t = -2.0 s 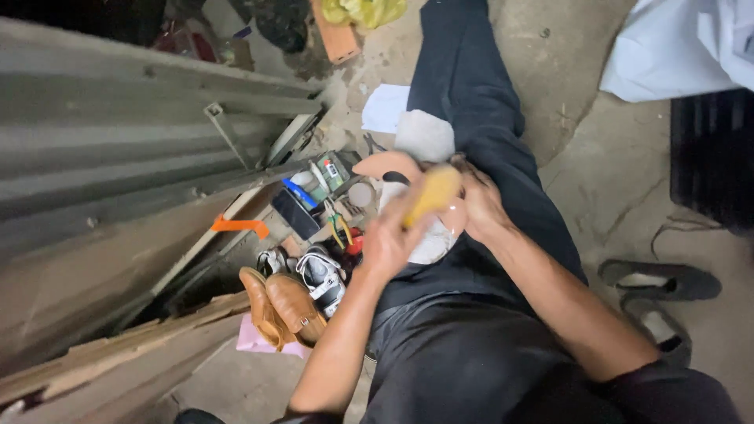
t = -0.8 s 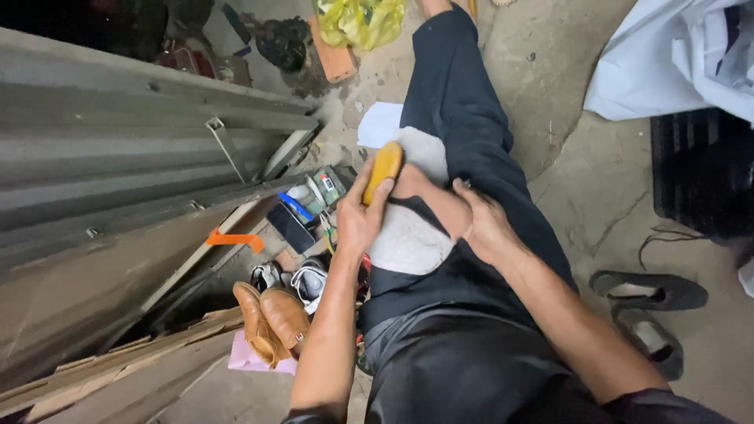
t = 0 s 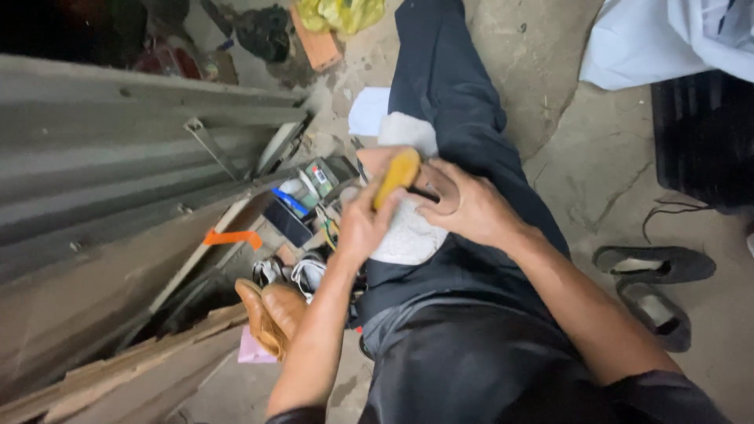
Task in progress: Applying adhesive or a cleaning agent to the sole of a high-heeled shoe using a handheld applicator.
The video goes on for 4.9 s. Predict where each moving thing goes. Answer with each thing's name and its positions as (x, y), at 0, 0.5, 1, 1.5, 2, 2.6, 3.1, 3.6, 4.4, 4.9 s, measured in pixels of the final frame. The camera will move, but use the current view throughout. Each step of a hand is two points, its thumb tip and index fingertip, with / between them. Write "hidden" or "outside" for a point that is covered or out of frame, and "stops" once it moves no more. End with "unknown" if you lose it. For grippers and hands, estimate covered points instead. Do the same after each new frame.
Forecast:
yellow wooden shoe brush: (397, 177) (365, 165) (399, 157) (349, 148) (372, 159) (368, 179) (358, 170) (377, 174) (391, 216) (396, 212)
nude-pink high-heeled shoe: (421, 180) (420, 173) (441, 163) (426, 154) (442, 145) (421, 187) (417, 193) (423, 191) (429, 213) (428, 211)
left hand: (405, 194)/(389, 172) (371, 168)/(356, 157) (401, 170)/(389, 152) (357, 160)/(333, 134) (386, 175)/(370, 153) (377, 193)/(374, 186) (364, 176)/(355, 163) (385, 181)/(378, 167) (388, 234)/(395, 210) (391, 231)/(398, 204)
right hand: (419, 213)/(430, 160) (425, 201)/(434, 155) (489, 132)/(427, 153) (514, 137)/(451, 153) (541, 133)/(457, 157) (462, 172)/(441, 179) (425, 231)/(436, 169) (440, 235)/(453, 201) (434, 258)/(431, 206) (432, 253)/(433, 196)

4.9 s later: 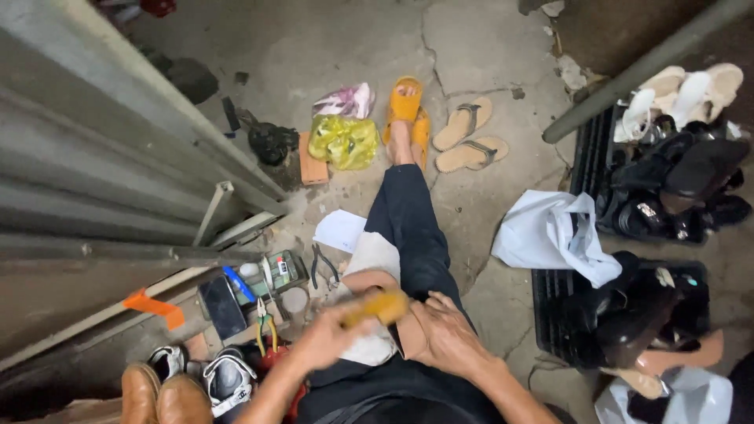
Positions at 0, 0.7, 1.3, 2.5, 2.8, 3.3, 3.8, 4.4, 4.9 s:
yellow wooden shoe brush: (376, 310) (355, 280) (370, 295) (368, 283) (406, 289) (414, 304) (356, 272) (351, 278) (358, 273)
nude-pink high-heeled shoe: (401, 316) (396, 310) (397, 314) (412, 283) (397, 280) (405, 280) (419, 281) (406, 296) (399, 300)
left hand: (372, 324)/(375, 304) (359, 297)/(350, 283) (378, 302)/(369, 283) (376, 295)/(366, 282) (417, 305)/(399, 279) (420, 325)/(407, 298) (360, 280)/(349, 262) (358, 285)/(345, 271) (365, 281)/(355, 266)
right hand: (398, 355)/(406, 304) (407, 344)/(407, 310) (401, 341)/(405, 310) (464, 272)/(413, 288) (455, 277)/(407, 283) (463, 277)/(418, 285) (477, 274)/(430, 289) (453, 298)/(428, 282) (419, 321)/(417, 287)

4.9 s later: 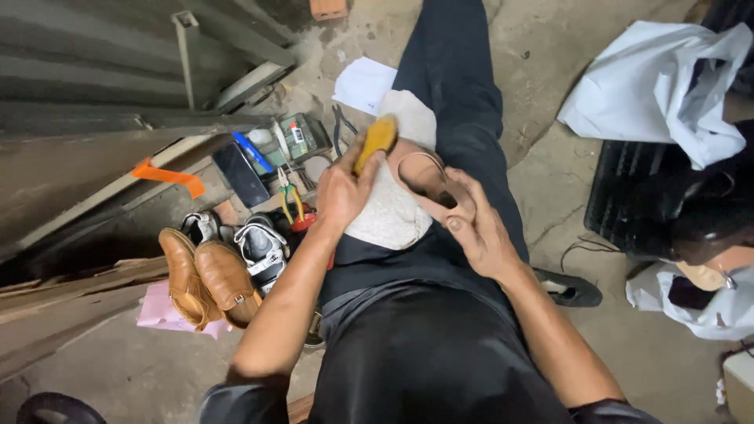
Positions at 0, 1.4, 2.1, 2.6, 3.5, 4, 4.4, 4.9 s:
yellow wooden shoe brush: (376, 144) (494, 189) (490, 180) (511, 168) (484, 172) (426, 174) (450, 220) (472, 205)
nude-pink high-heeled shoe: (426, 183) (583, 146) (541, 144) (534, 130) (534, 129) (563, 133) (570, 158) (522, 194)
left hand: (384, 156)/(372, 135) (490, 220)/(482, 158) (491, 208)/(478, 149) (512, 201)/(498, 137) (493, 205)/(467, 145) (434, 199)/(407, 145) (448, 251)/(442, 187) (466, 233)/(464, 176)
right hand: (450, 211)/(451, 165) (637, 131)/(573, 87) (591, 139)/(567, 102) (600, 104)/(565, 93) (612, 123)/(579, 95) (647, 110)/(606, 81) (666, 113)/(587, 82) (593, 128)/(519, 113)

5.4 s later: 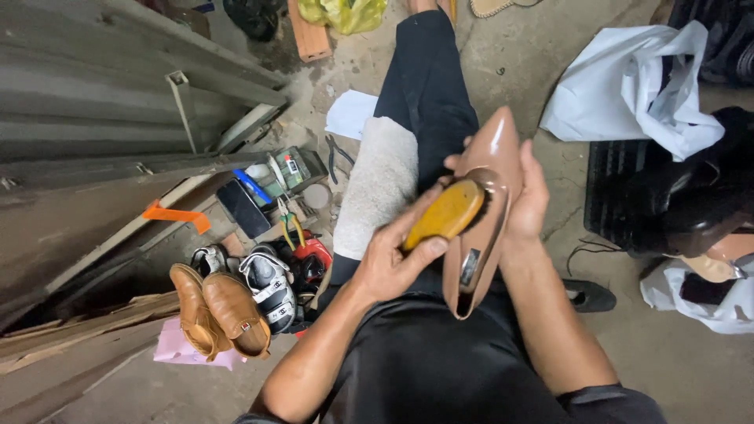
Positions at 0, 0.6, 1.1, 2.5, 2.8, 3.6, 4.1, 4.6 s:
yellow wooden shoe brush: (445, 214) (435, 202) (432, 203) (431, 203) (431, 204) (442, 217) (416, 177) (437, 210)
nude-pink high-heeled shoe: (485, 212) (471, 217) (468, 215) (464, 214) (464, 215) (472, 221) (453, 246) (520, 160)
left hand: (447, 242)/(438, 187) (436, 227)/(427, 176) (434, 226)/(422, 178) (435, 224)/(421, 182) (434, 224)/(421, 182) (444, 247)/(428, 194) (433, 204)/(406, 155) (443, 240)/(425, 185)
right hand: (531, 147)/(470, 145) (505, 156)/(455, 146) (507, 152)/(462, 146) (502, 161)/(468, 161) (501, 161)/(469, 163) (499, 155)/(457, 153) (443, 153)/(418, 175) (586, 119)/(566, 98)

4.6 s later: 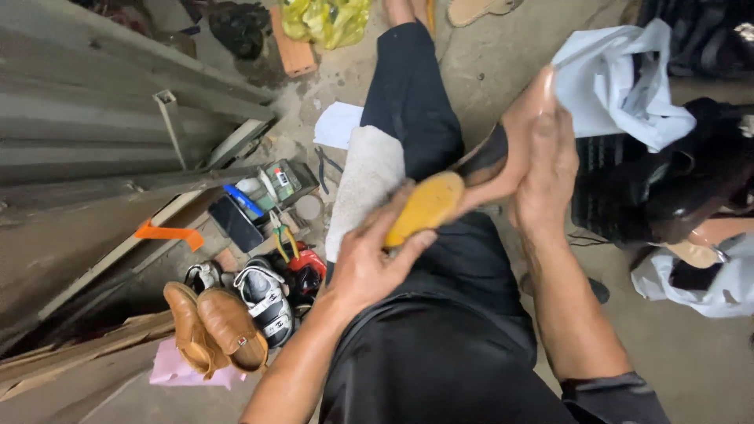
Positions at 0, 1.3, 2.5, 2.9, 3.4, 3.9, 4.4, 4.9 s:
yellow wooden shoe brush: (425, 208) (385, 220) (341, 198) (359, 207) (357, 204) (361, 190) (343, 206) (339, 204)
nude-pink high-heeled shoe: (501, 157) (418, 200) (384, 188) (392, 193) (396, 195) (397, 204) stops
left hand: (433, 237)/(413, 185) (391, 240)/(378, 203) (346, 210)/(324, 187) (364, 221)/(344, 189) (363, 220)/(343, 198) (371, 198)/(352, 178) (349, 216)/(347, 215) (343, 218)/(329, 201)
right hand: (557, 114)/(539, 96) (420, 189)/(441, 176) (388, 184)/(400, 162) (386, 189)/(401, 166) (389, 193)/(404, 168) (408, 217)/(403, 173) (428, 234)/(416, 195) (427, 218)/(423, 195)

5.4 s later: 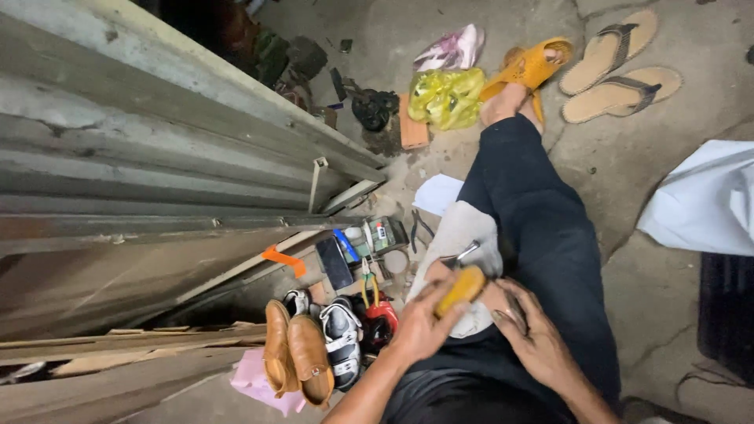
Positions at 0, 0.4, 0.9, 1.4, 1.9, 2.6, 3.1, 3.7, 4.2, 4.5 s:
yellow wooden shoe brush: (461, 290) (443, 275) (458, 292) (434, 278) (424, 274) (434, 284) (427, 275) (428, 276) (450, 290) (449, 290)
nude-pink high-heeled shoe: (483, 292) (481, 289) (484, 288) (477, 292) (471, 292) (472, 294) (469, 292) (464, 291) (474, 293) (473, 292)
left hand: (464, 305)/(455, 269) (446, 284)/(436, 258) (464, 306)/(455, 271) (439, 286)/(425, 259) (429, 282)/(413, 259) (439, 293)/(426, 264) (434, 282)/(416, 259) (433, 282)/(419, 258) (453, 304)/(446, 269) (453, 302)/(447, 270)
right hand: (498, 315)/(499, 284) (499, 303)/(494, 280) (503, 299)/(492, 277) (494, 304)/(490, 282) (492, 304)/(487, 284) (490, 305)/(485, 283) (484, 306)/(483, 283) stops

